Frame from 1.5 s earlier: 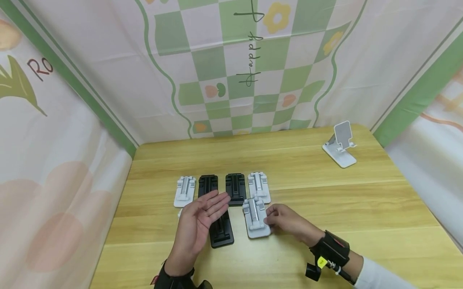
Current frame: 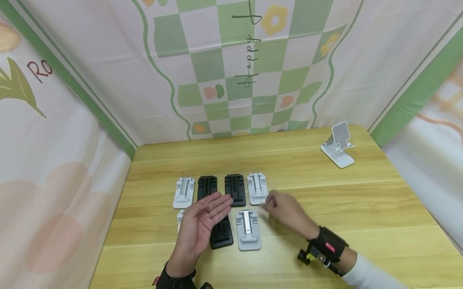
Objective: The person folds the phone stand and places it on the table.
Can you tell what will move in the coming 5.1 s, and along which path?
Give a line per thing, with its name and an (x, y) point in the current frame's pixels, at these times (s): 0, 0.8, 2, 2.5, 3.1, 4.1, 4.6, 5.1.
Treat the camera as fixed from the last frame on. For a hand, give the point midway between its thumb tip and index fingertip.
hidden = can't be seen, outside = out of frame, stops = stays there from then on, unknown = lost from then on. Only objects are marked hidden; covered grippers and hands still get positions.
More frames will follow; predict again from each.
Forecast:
white folding phone stand: (338, 145) (338, 145) (301, 147) (259, 187) (249, 199) stops
left hand: (221, 198) (232, 202) (236, 201) (248, 204) (253, 208) (254, 211) (256, 211) (252, 209)
right hand: (273, 206) (350, 124) (315, 135) (271, 174) (261, 189) (251, 187) (252, 185) (251, 175)

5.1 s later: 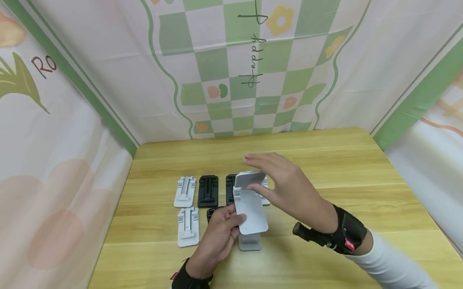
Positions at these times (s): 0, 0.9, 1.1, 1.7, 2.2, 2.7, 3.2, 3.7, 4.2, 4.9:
white folding phone stand: (250, 203) (243, 204) stops
left hand: (254, 210) (250, 205) (246, 204) (244, 202) (241, 202) stops
right hand: (254, 176) (253, 199) (249, 206) (248, 214) (259, 188) (258, 198) (255, 200) (254, 200) (254, 201) (259, 201)

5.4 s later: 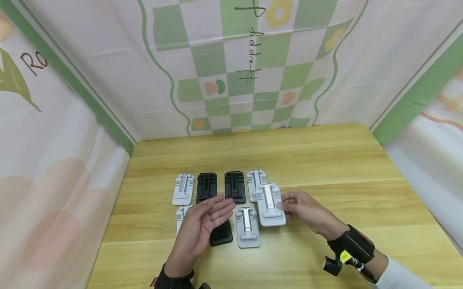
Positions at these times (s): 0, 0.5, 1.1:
white folding phone stand: (270, 205) (275, 220) (274, 220)
left hand: (224, 199) (219, 199) (215, 199)
right hand: (285, 205) (291, 219) (290, 221)

